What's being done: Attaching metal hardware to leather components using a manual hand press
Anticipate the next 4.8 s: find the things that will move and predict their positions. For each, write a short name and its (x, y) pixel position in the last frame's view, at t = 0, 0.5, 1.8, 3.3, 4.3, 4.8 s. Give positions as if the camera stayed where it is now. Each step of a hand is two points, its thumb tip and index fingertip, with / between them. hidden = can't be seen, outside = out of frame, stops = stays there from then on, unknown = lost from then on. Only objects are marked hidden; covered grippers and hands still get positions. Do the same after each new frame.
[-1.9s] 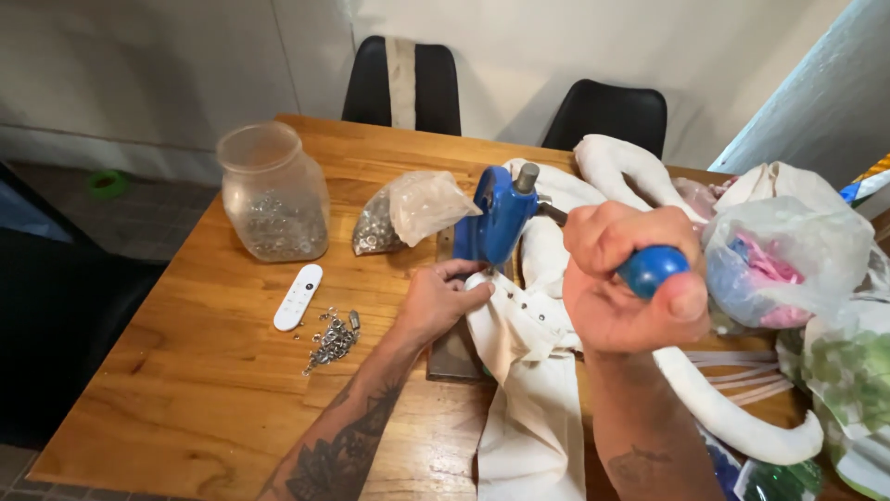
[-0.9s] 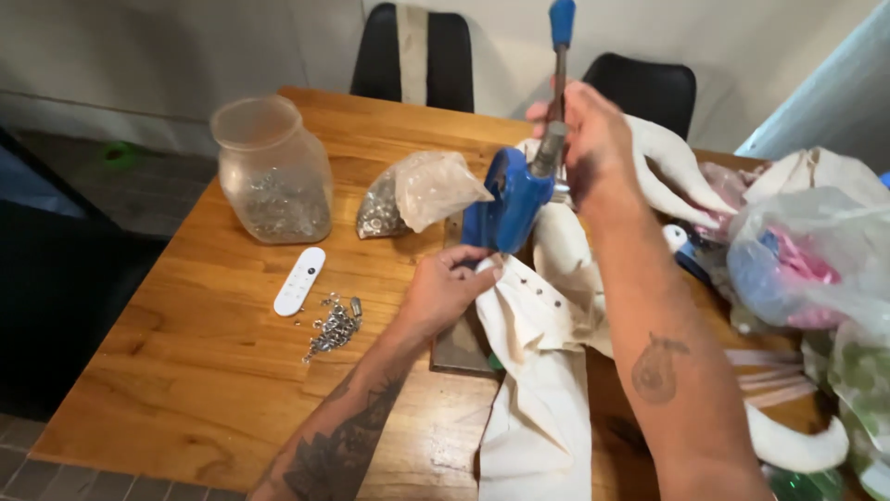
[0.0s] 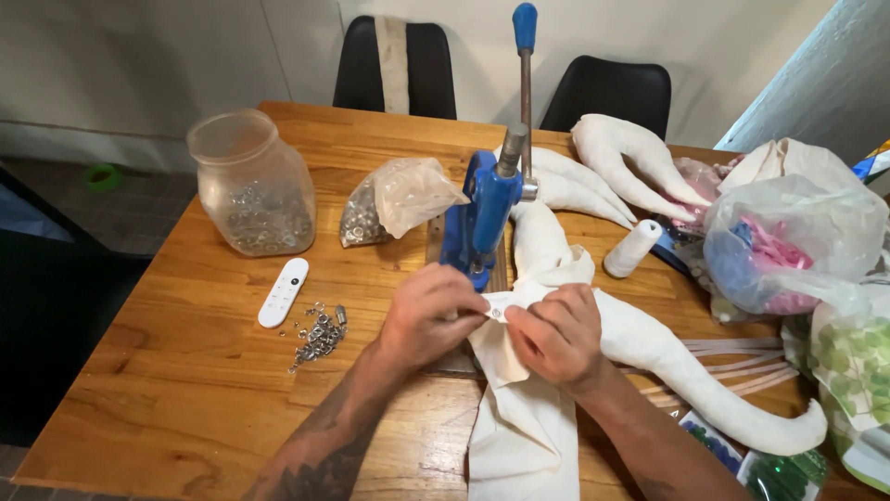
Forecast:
right hand: (508, 309)/(509, 312) (522, 317)/(521, 311) (538, 323)/(519, 295) (527, 307)/(529, 278) (515, 301)/(517, 286) (526, 306)/(522, 281)

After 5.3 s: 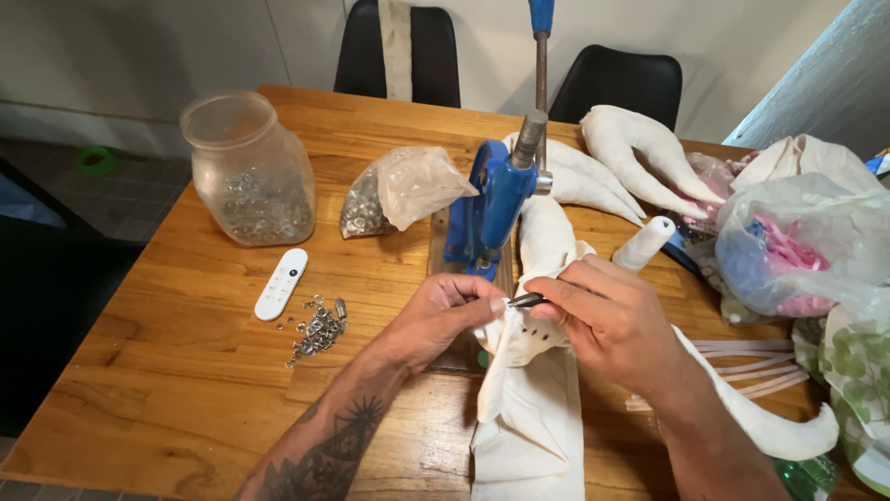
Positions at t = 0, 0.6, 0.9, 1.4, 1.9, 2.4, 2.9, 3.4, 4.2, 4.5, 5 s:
white fabric piece with eyelets: (521, 373) (522, 372) (522, 370) (522, 370) (522, 371) (522, 371) (521, 378) (523, 374) (519, 376) (520, 369) (515, 425)
blue thread snips: (527, 299) (529, 295) (528, 298) (538, 288) (558, 286) (556, 304) (557, 317) (579, 319) (539, 340) (565, 292) (467, 343)
left hand: (506, 307)/(507, 315) (511, 302)/(509, 304) (509, 299)/(507, 304) (506, 295)/(505, 299) (511, 311)/(511, 303) (509, 306)/(508, 297) (505, 305)/(504, 300) (501, 306)/(499, 296) (502, 307)/(496, 294) (504, 305)/(511, 302) (512, 316)/(515, 313)
right hand: (536, 311)/(529, 288) (535, 301)/(529, 285) (532, 302)/(527, 288) (541, 293)/(532, 273) (518, 303)/(518, 302) (511, 317)/(514, 312) (507, 320)/(509, 305) (566, 320)/(554, 317) (511, 314)/(515, 306) (528, 305)/(525, 299) (468, 337)/(440, 325)

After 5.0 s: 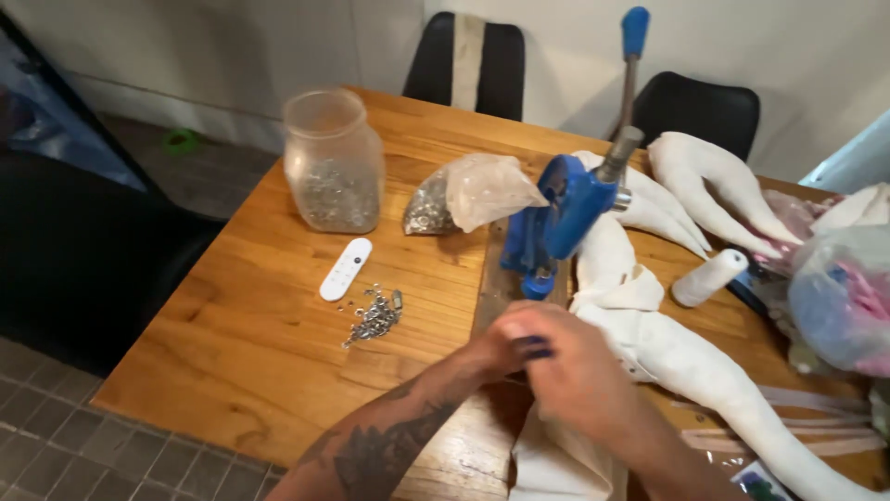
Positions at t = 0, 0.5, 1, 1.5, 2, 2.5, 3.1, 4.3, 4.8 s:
white fabric piece with eyelets: (563, 438) (601, 355) (592, 369) (560, 383) (568, 368) (571, 364) stops
blue thread snips: (531, 347) (382, 291) (391, 309) (599, 268) (596, 261) (593, 258) (606, 256) (597, 245) (597, 245)
left hand: (571, 329)/(573, 326) (574, 322)/(575, 315) (573, 327)/(577, 321) (546, 320)/(547, 318) (541, 291)/(543, 288) (549, 285)/(553, 278) (552, 283)/(549, 275) (540, 267)/(539, 263) (545, 267)/(539, 254)
right hand: (534, 341)/(507, 325) (397, 301)/(410, 302) (396, 312)/(403, 312) (559, 272)/(568, 265) (549, 269)/(566, 264) (557, 273)/(570, 261) (559, 287)/(569, 280) (558, 266)/(574, 270) (558, 270)/(570, 272)

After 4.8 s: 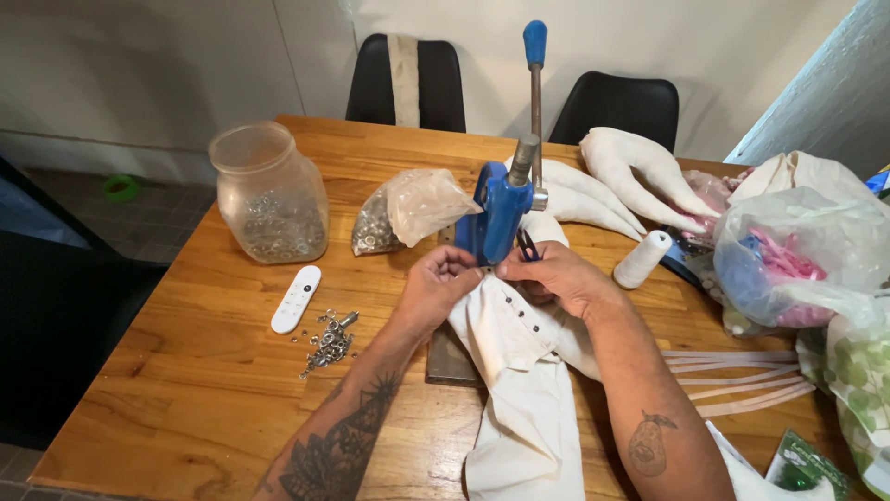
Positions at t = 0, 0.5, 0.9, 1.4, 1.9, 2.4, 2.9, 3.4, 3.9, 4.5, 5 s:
blue-handled press lever: (535, 97) (535, 97) (537, 85) (610, 88) (608, 179) (607, 246) (611, 268) (597, 140) (525, 102) stops
blue thread snips: (528, 246) (572, 212) (570, 62) outside (698, 140) (678, 256) (679, 299) (710, 82) (593, 122) (515, 231) (443, 329)
right hand: (496, 274)/(507, 275) (552, 198)/(542, 206) (565, 37)/(549, 51) outside (729, 82)/(619, 122) (715, 227)/(619, 250) (708, 282)/(618, 289) (735, 35)/(631, 29) (567, 122)/(550, 101) (596, 283)/(561, 277) (448, 370)/(413, 369)

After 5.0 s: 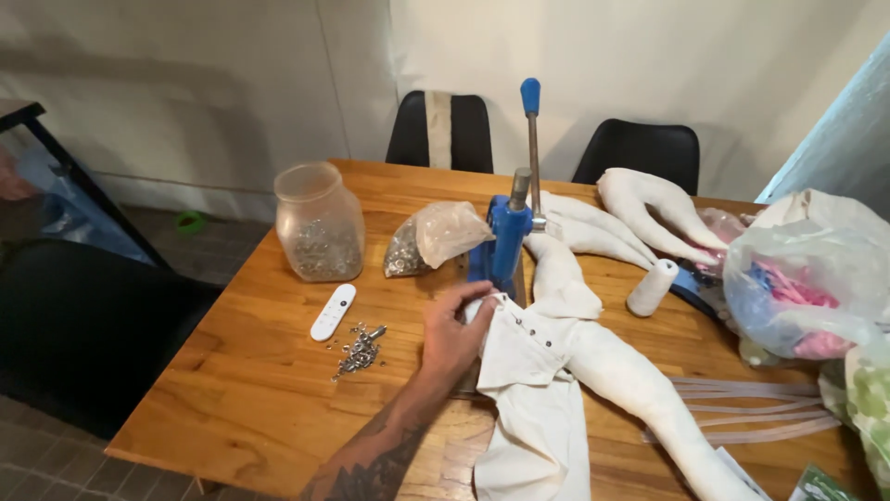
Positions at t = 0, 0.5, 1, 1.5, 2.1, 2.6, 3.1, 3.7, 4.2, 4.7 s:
white fabric piece with eyelets: (528, 376) (557, 393) (559, 391) (551, 395) (546, 395) (553, 399) (537, 404) (541, 400) (541, 396) (538, 392)
blue thread snips: (456, 334) (392, 419) (358, 389) stops
left hand: (493, 300)/(489, 282) (551, 376)/(556, 364) (545, 372)/(556, 356) (533, 369)/(552, 347) (527, 364)/(539, 345) (527, 359)/(530, 351) (499, 326)/(507, 311) (502, 345)/(506, 309) (500, 338)/(499, 317) (495, 337)/(493, 325)
right hand: (452, 353)/(423, 350) (380, 424)/(357, 421) (378, 349)/(371, 349) (375, 349)/(385, 343) (374, 354)/(377, 347) (454, 351)/(434, 331) (561, 387)/(547, 360) (595, 363)/(595, 332) (596, 362)/(604, 323) (606, 353)/(614, 338)

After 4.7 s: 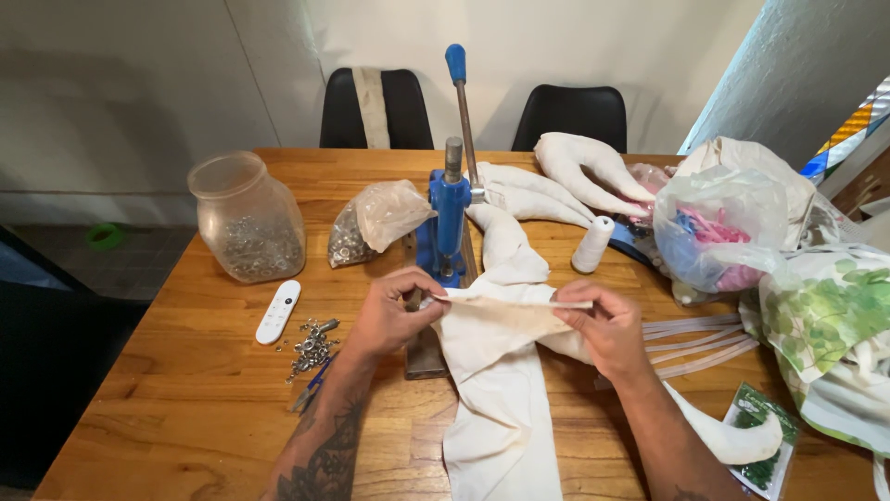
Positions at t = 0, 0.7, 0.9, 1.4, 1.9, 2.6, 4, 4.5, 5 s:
white fabric piece with eyelets: (495, 356) (498, 359) (499, 362) (518, 401) (495, 396) (505, 401) (491, 384) (481, 386) (469, 370)
left hand: (447, 309)/(444, 298) (440, 290)/(429, 292) (448, 296)/(438, 296) (501, 357)/(508, 356) (502, 312)/(510, 305) (474, 363)/(462, 337) (497, 419)/(494, 397) (493, 435)/(494, 416) (462, 381)/(457, 378)
right hand: (555, 309)/(561, 294) (549, 333)/(532, 346) (546, 335)/(546, 339) (586, 419)/(571, 424) (485, 472)/(457, 446) (484, 447)/(477, 474) (497, 400)/(488, 388) (489, 386)/(492, 395) (470, 370)/(474, 375)

